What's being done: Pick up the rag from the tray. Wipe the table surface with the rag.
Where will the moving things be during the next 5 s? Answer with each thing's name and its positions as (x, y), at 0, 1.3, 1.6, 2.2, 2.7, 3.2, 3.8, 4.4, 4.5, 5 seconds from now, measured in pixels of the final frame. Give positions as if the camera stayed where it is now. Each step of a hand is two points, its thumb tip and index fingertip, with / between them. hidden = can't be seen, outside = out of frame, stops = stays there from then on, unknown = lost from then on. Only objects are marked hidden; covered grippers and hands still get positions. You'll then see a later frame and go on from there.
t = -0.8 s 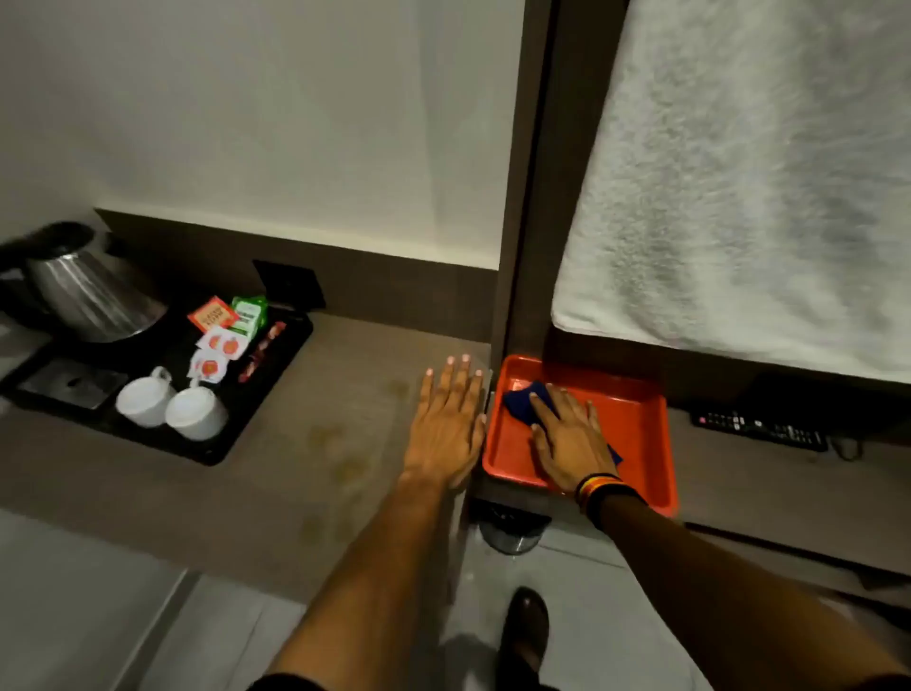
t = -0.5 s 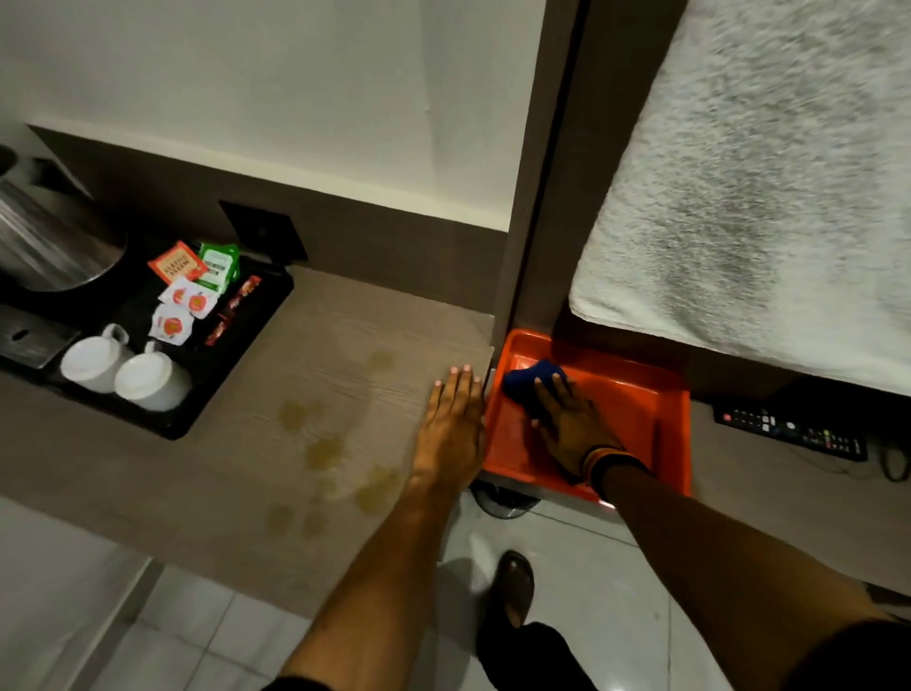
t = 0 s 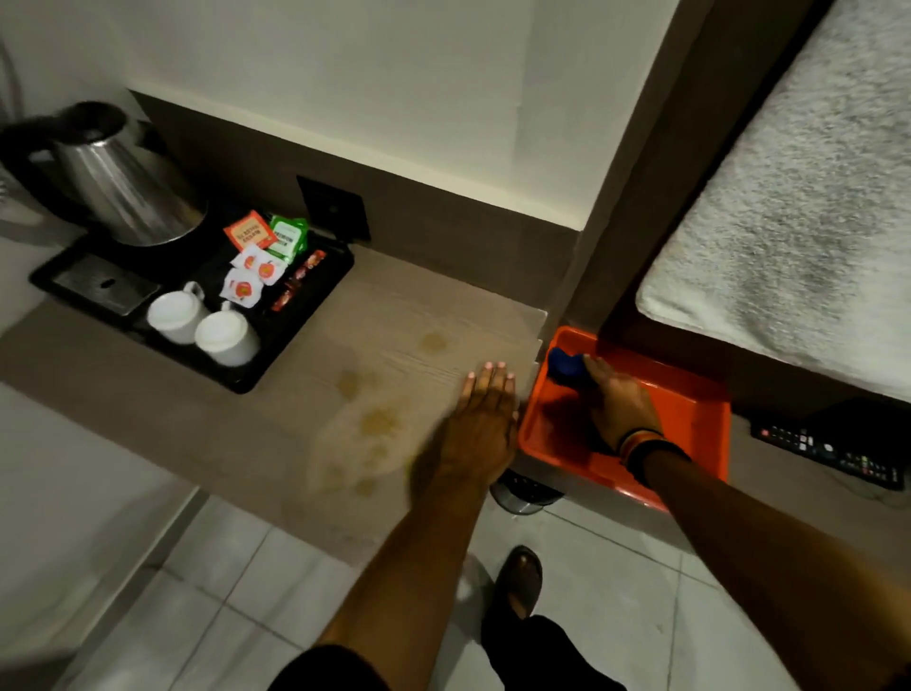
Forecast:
dark blue rag: (575, 373) (393, 445) (375, 384) (334, 464) (328, 507) (374, 486) (415, 416) (411, 392) (424, 351) (390, 393)
left hand: (513, 414)/(508, 371) (267, 453)/(255, 421) (265, 451)/(251, 421) (270, 447)/(256, 407) (269, 450)/(254, 409) (269, 448)/(257, 408) (267, 456)/(248, 427) (260, 450)/(262, 412) (263, 450)/(265, 412) (269, 451)/(259, 417)
right hand: (600, 401)/(589, 355) (385, 461)/(382, 423) (360, 384)/(362, 358) (330, 485)/(316, 449) (332, 529)/(310, 497) (383, 508)/(363, 474) (412, 432)/(408, 398) (411, 410)/(411, 376) (412, 363)/(419, 333) (384, 407)/(380, 375)

